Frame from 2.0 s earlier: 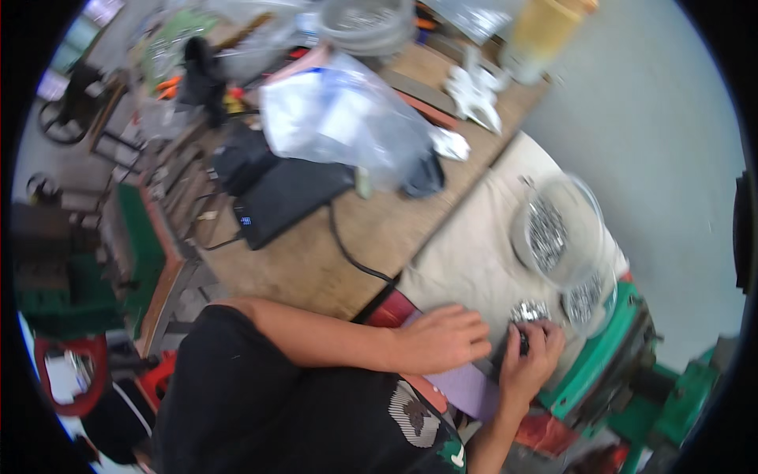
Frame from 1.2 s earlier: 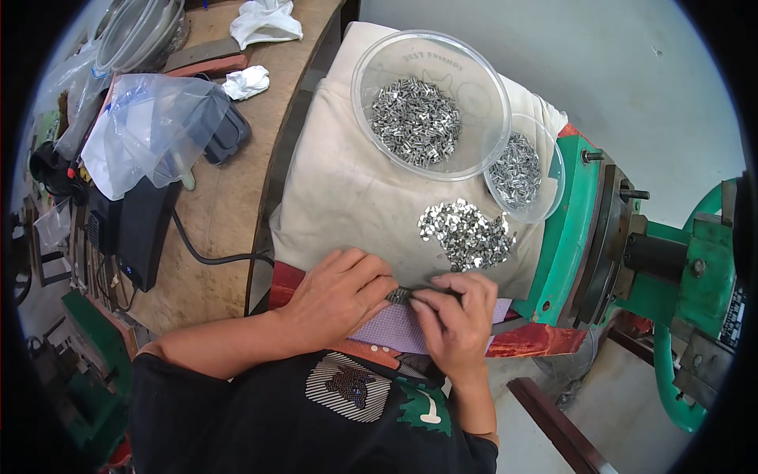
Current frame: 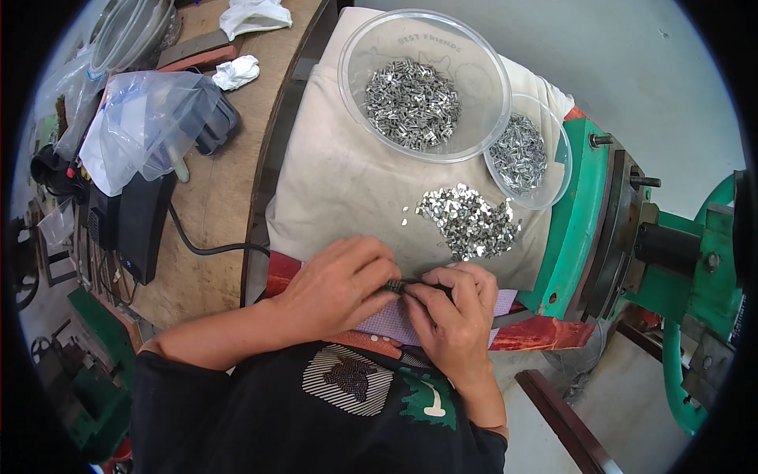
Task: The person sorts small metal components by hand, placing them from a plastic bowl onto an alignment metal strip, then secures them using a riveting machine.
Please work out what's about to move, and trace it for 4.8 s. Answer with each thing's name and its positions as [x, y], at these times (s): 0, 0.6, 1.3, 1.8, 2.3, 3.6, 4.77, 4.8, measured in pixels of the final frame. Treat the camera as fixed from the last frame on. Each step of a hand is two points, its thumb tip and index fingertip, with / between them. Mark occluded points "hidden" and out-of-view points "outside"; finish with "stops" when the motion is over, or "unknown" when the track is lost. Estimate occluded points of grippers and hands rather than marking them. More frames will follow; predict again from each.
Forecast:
slotted metal alignment strip: [405, 287] [416, 292] [416, 291] [415, 289] [414, 292] [419, 293] stops
left hand: [384, 299]/[390, 279] [386, 235]/[394, 226] [381, 234]/[381, 225] [358, 259]/[360, 248] [369, 278]/[371, 267] [396, 306]/[404, 285] [387, 307]/[394, 287] [387, 307]/[394, 289]
right hand: [412, 302]/[416, 289] [448, 256]/[451, 244] [425, 309]/[432, 296] [408, 305]/[409, 291] [410, 223]/[416, 213] [422, 304]/[427, 294] [452, 273]/[457, 264] [452, 272]/[457, 263]

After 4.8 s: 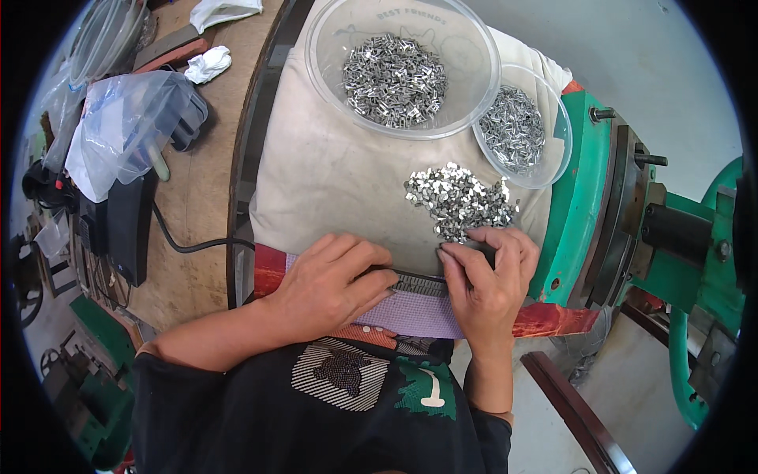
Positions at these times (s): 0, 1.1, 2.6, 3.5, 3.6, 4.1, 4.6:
right hand: [447, 258]/[452, 248] [421, 294]/[422, 280] [416, 294]/[420, 285] [447, 258]/[448, 244] [445, 261]/[447, 247] [451, 256]/[457, 246] [436, 252]/[446, 244]

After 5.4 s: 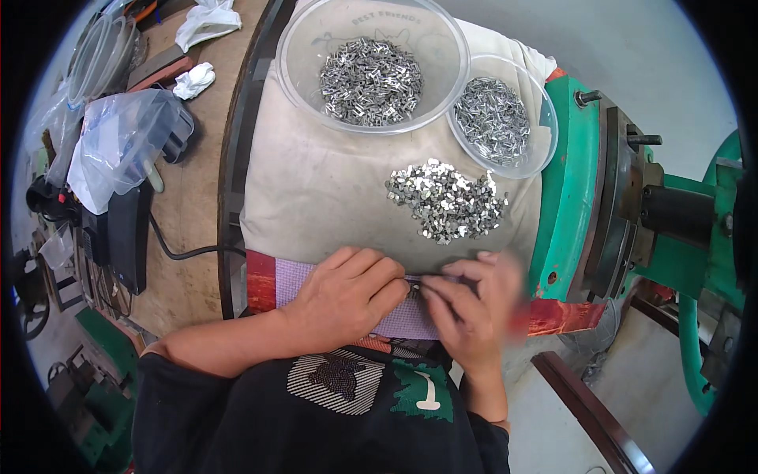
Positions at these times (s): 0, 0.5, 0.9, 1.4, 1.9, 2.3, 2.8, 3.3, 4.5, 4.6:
slotted metal alignment strip: [409, 289] [399, 289] [399, 288] [404, 291] [420, 288] [409, 290] [404, 290] [400, 297] [382, 295] [381, 294]
left hand: [387, 305]/[394, 289] [381, 305]/[382, 285] [378, 305]/[380, 290] [387, 301]/[393, 286] [402, 298]/[406, 288] [393, 305]/[398, 286] [385, 305]/[394, 281] [382, 314]/[390, 295] [360, 308]/[365, 283] [351, 306]/[355, 282]
right hand: [428, 292]/[430, 280] [419, 258]/[419, 246] [422, 264]/[423, 256] [429, 299]/[434, 290] [432, 254]/[434, 242] [434, 258]/[438, 250] [434, 298]/[436, 288] [431, 295]/[436, 287] [418, 317]/[416, 308] [411, 317]/[405, 308]

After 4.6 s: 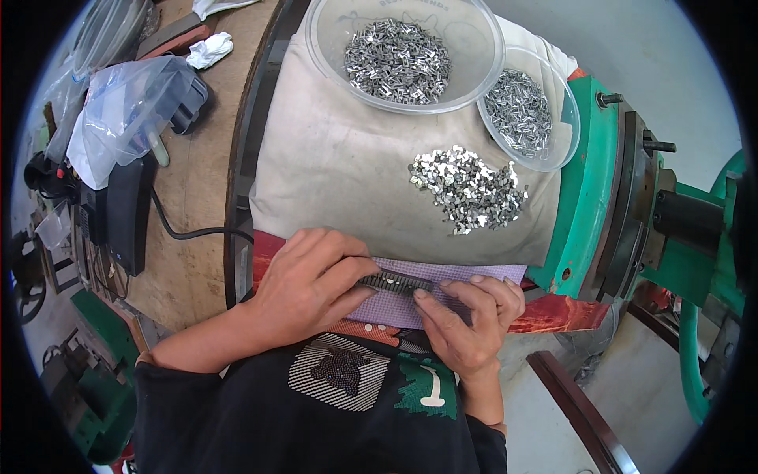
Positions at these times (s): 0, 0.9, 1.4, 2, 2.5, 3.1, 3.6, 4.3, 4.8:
slotted metal alignment strip: [394, 283] [403, 285] [399, 286] [402, 272] [411, 256] [413, 257] [412, 259] [402, 255] [389, 276]
left hand: [362, 294]/[369, 269] [382, 297]/[383, 278] [368, 299]/[373, 275] [346, 275]/[355, 253] [358, 263]/[367, 236] [358, 261]/[367, 236] [357, 259]/[365, 233] [365, 257]/[371, 234] [397, 244]/[395, 224]
right hand: [423, 308]/[419, 298] [428, 307]/[427, 300] [401, 303]/[396, 292] [438, 292]/[450, 273] [444, 281]/[459, 264] [476, 242]/[500, 209] [508, 128]/[517, 108] [495, 114]/[497, 105] [513, 112]/[524, 98]

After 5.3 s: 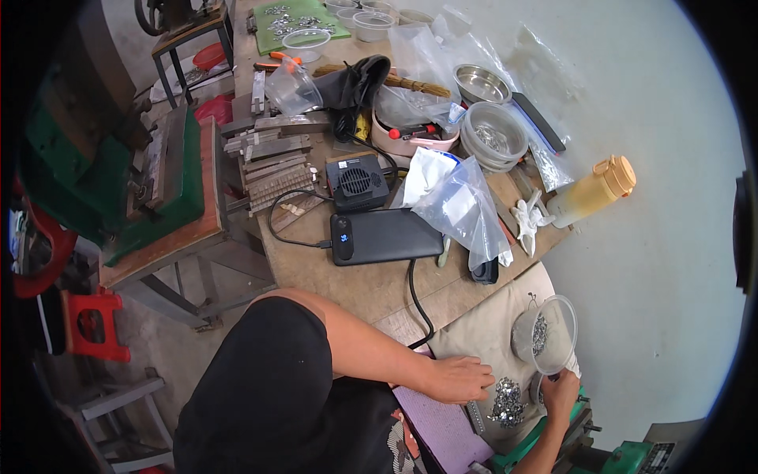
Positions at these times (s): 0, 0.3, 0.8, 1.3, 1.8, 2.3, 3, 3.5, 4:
left hand: [462, 402]/[470, 395] [464, 399]/[473, 392] [465, 396]/[475, 389] [467, 403]/[478, 393] [552, 405]/[556, 399] [579, 381]/[582, 373] [581, 383]/[581, 380] [570, 403]/[575, 396] [566, 384]/[568, 382]
right hand: [544, 376]/[553, 377] [547, 377]/[553, 377] [549, 383]/[552, 383] [551, 382]/[552, 383] [563, 384]/[561, 387] [583, 381]/[579, 386] [590, 388]/[584, 387] [585, 395]/[579, 392] [571, 388]/[565, 389]

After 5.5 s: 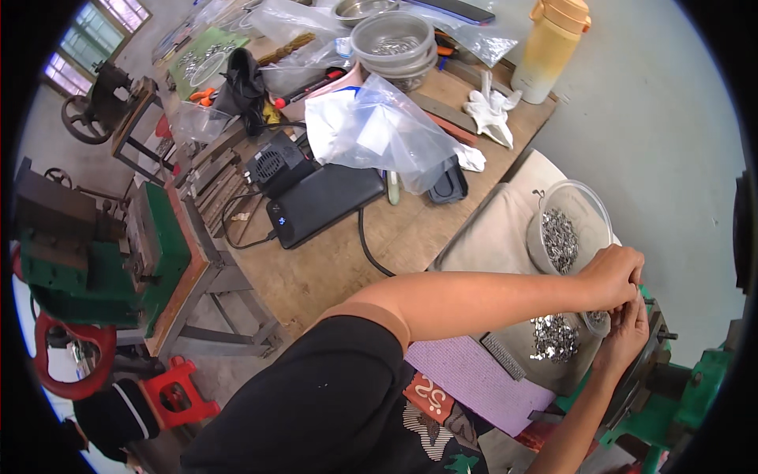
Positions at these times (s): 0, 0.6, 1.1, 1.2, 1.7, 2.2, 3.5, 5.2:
slotted metal alignment strip: [502, 357] [502, 357] [502, 357] [502, 357] [502, 357] [486, 357] [475, 353] [475, 355]
pinch of small metal pins: hidden hidden [623, 291] [623, 292] [569, 334] [502, 340] [483, 339] [484, 344]
left hand: [627, 290]/[626, 285] [628, 299]/[627, 296] [617, 293]/[617, 290] [617, 293]/[614, 288] [553, 337]/[563, 328] [466, 346]/[477, 331] stops
right hand: [636, 295]/[628, 286] [640, 299]/[631, 293] [629, 292]/[623, 289] [626, 291]/[621, 289] [564, 336]/[562, 333] [505, 348]/[512, 341] [484, 346]/[489, 343] [488, 353]/[498, 349]

